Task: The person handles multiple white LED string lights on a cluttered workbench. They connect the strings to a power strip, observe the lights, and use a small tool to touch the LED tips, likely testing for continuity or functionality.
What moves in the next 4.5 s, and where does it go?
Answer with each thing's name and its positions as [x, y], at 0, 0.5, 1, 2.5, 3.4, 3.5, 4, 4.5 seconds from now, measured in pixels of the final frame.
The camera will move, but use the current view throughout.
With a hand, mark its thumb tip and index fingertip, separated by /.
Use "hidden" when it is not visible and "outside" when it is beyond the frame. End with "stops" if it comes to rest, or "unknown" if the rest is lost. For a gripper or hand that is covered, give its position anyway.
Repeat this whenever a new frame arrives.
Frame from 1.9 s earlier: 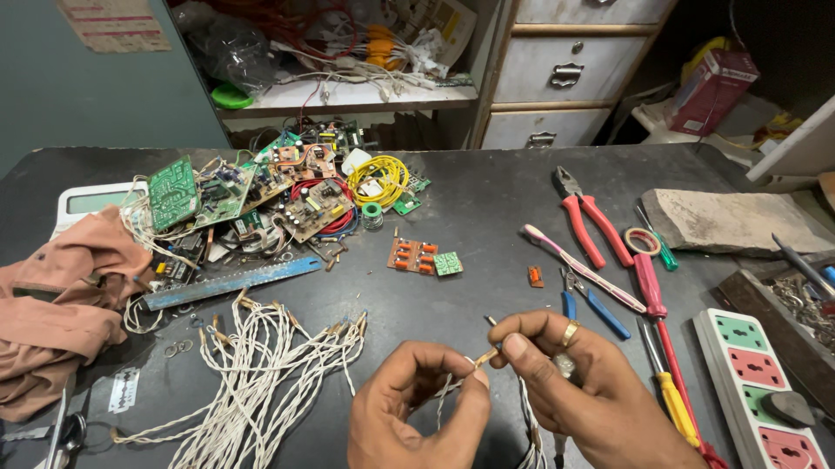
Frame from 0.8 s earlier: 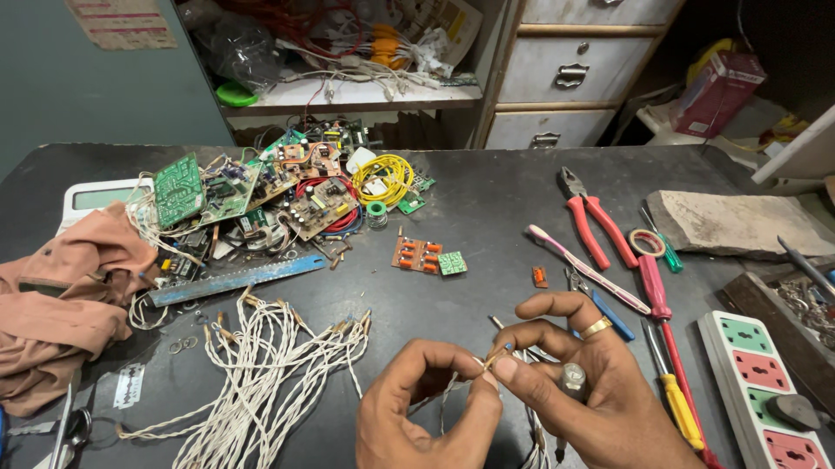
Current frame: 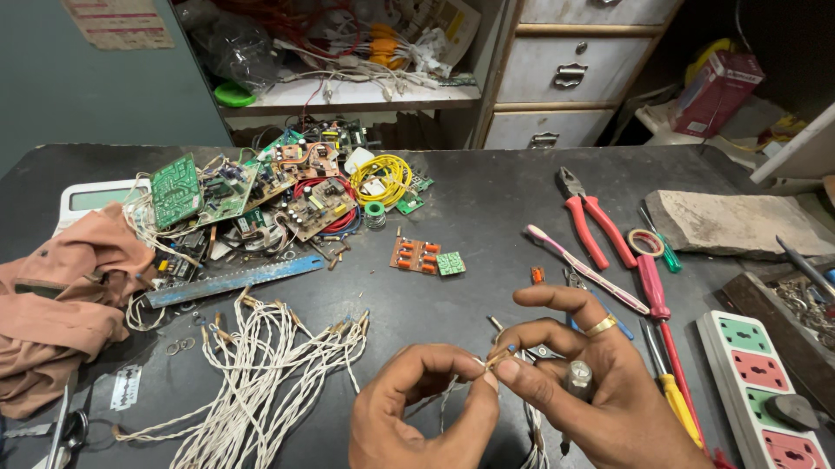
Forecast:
left hand: [488, 382]/[477, 374] [486, 379]/[475, 374] [499, 378]/[492, 360] [496, 382]/[479, 343] [493, 378]/[483, 358] [492, 378]/[484, 359] [494, 380]/[491, 360] [491, 381]/[491, 360]
right hand: [511, 375]/[524, 306] [528, 356]/[520, 343] [532, 353]/[520, 347] [538, 352]/[529, 343] [518, 366]/[511, 358] stops

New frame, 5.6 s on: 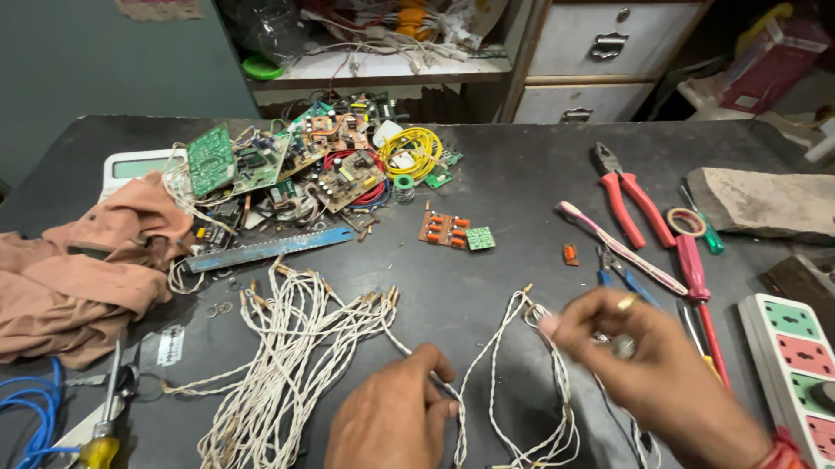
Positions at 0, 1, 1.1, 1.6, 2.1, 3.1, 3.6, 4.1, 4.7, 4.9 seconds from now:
clear-handled tester screwdriver: [622, 348] [581, 360] [584, 361] [610, 346] [612, 348] [601, 354] [600, 347] [697, 319] [673, 325] [670, 328]
white LED string light: [453, 392] [498, 321] [499, 322] [509, 338] [510, 338] [511, 334] [509, 337] [511, 356] [523, 374] [525, 375]
left hand: [444, 416]/[440, 387] [496, 335]/[486, 318] [496, 333]/[491, 320] [502, 343]/[501, 332] [520, 347]/[508, 330] [512, 338]/[509, 337] [508, 341]/[504, 343] [514, 358]/[507, 355] [522, 378]/[517, 368] [523, 382]/[520, 370]
right hand: [550, 329]/[558, 335] [509, 338]/[505, 330] [509, 341]/[503, 337] [548, 322]/[534, 307] [544, 320]/[536, 319] [541, 334]/[533, 324] [570, 317]/[551, 310] [808, 288]/[737, 268] [780, 298]/[713, 266] [772, 300]/[703, 262]

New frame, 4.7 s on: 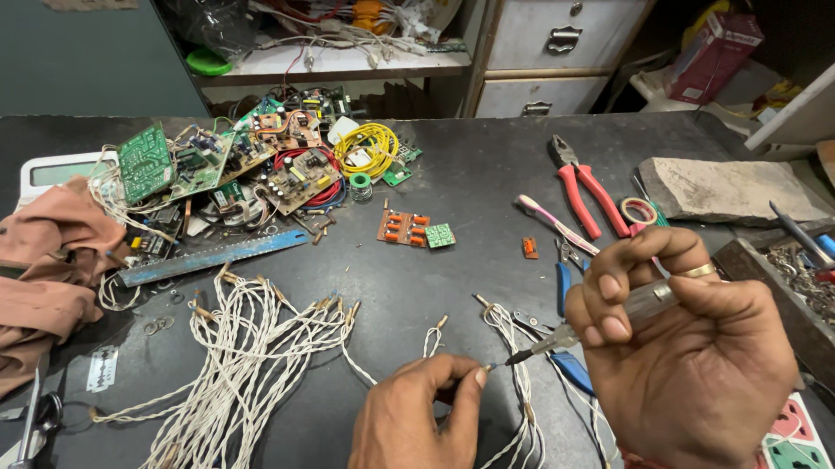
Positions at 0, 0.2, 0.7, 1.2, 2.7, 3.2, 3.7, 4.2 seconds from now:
clear-handled tester screwdriver: [613, 317] [611, 319] [606, 323] [606, 321] [566, 305] [567, 310] [568, 312] [575, 313]
white LED string light: [479, 373] [481, 374] [482, 375] [482, 375] [488, 384] [492, 390] [493, 399] [498, 391]
left hand: [477, 377]/[473, 366] [478, 381]/[476, 369] [476, 384]/[476, 373] [478, 386]/[477, 372] [484, 390]/[481, 382] [489, 396]/[484, 387] [487, 403]/[483, 392] [493, 395]/[488, 388]
right hand: [708, 284]/[648, 256] [701, 287]/[639, 253] [690, 288]/[629, 252] [692, 288]/[632, 250] [628, 250]/[577, 249] [617, 245]/[581, 252] [611, 252]/[581, 257] [628, 247]/[601, 261]

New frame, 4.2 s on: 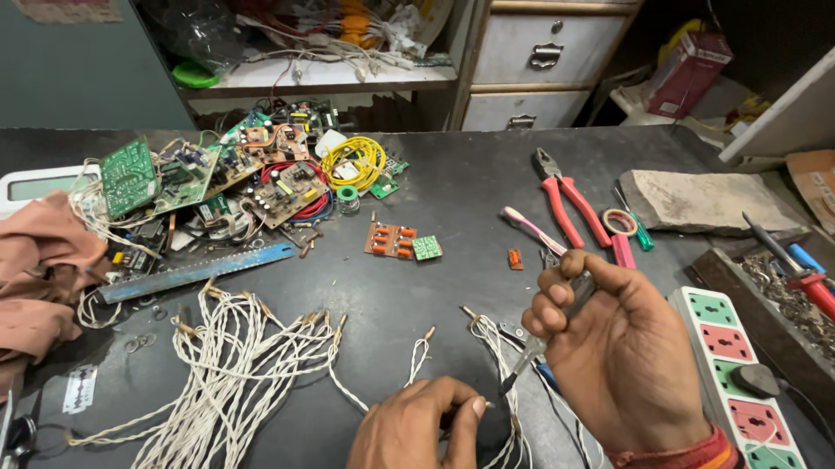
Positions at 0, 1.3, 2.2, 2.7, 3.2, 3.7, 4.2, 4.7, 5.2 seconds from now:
clear-handled tester screwdriver: [552, 327] [589, 319] [554, 340] [549, 338] [553, 336] [549, 338] [549, 336] [561, 329] [526, 329]
white LED string light: [479, 405] [456, 374] [460, 394] [461, 396] [466, 398] [464, 398] [465, 398] [460, 391] [420, 343]
left hand: [474, 409]/[469, 402] [455, 371]/[448, 366] [454, 398]/[453, 389] [456, 401]/[454, 392] [458, 400]/[456, 388] [456, 399]/[456, 391] [459, 398]/[457, 390] [455, 394]/[452, 385] [421, 338]/[420, 330]
right hand: [602, 262]/[576, 275] [645, 242]/[618, 264] [639, 274]/[602, 302] [625, 273]/[595, 298] [617, 284]/[588, 304] [618, 284]/[587, 305] [621, 282]/[589, 304] [645, 268]/[615, 291] [488, 335]/[486, 326]

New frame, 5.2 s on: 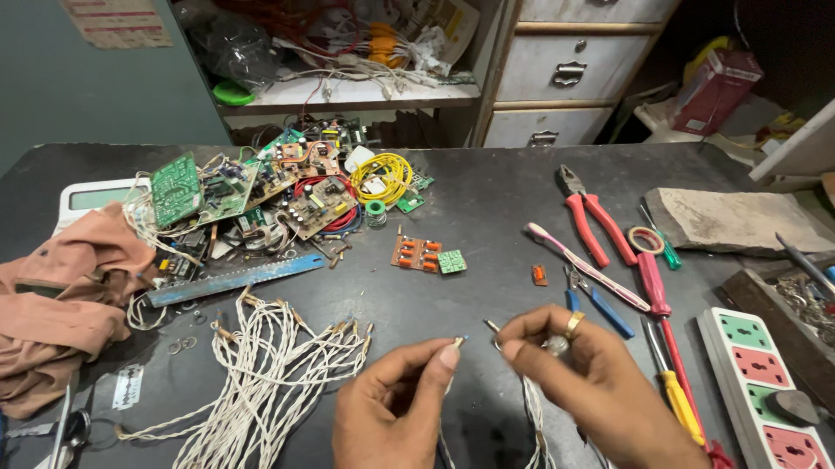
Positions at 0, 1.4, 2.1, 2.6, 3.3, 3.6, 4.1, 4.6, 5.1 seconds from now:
clear-handled tester screwdriver: [557, 347] [523, 386] [569, 370] [576, 355] [507, 406] [481, 450] [497, 451] [521, 455] [613, 360]
white LED string light: [451, 357] [452, 363] [440, 400] [417, 419] [381, 410] [380, 390] [395, 407] [420, 385] [457, 397]
left hand: [452, 353]/[451, 345] [447, 352]/[445, 338] [376, 406]/[358, 373] [407, 412]/[401, 406] [370, 376]/[359, 363] [370, 357]/[354, 351] [387, 384]/[370, 359] [421, 396]/[415, 382] [465, 409]/[460, 396]
right hand: [519, 351]/[516, 342] [474, 389]/[470, 381] [515, 385]/[524, 397] [517, 364]/[539, 368] [468, 419]/[471, 406] [447, 458]/[437, 431] [461, 458]/[457, 441] outside/[506, 458] [619, 298]/[600, 326]

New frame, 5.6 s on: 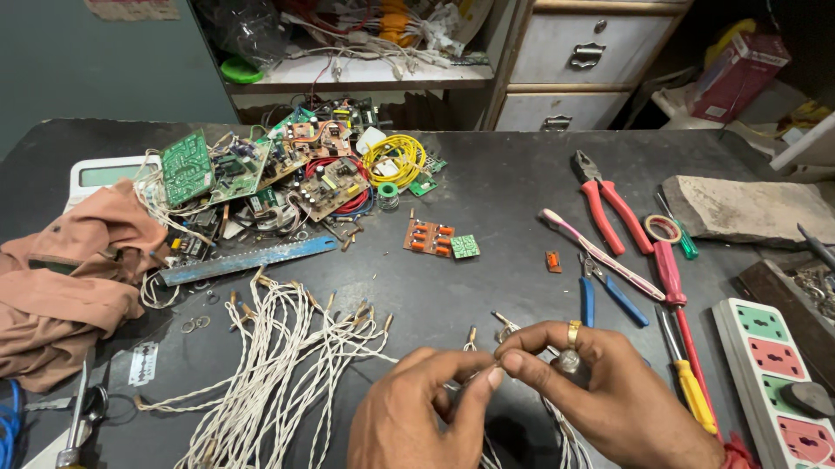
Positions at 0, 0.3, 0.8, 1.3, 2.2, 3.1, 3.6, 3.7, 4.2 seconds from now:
clear-handled tester screwdriver: [566, 363] [567, 364] [621, 333] [592, 351] [585, 352] [570, 350] stops
white LED string light: [488, 370] [487, 371] [485, 382] [490, 392] [494, 396] stops
left hand: [489, 383]/[479, 360] [491, 372]/[487, 368] [487, 384]/[484, 369] [496, 395]/[488, 381] [494, 405]/[496, 396] stops
right hand: [510, 365]/[505, 362] [522, 366]/[513, 361] [716, 289]/[661, 304] [708, 300]/[668, 340] [672, 305]/[635, 330] [646, 296]/[618, 323] stops

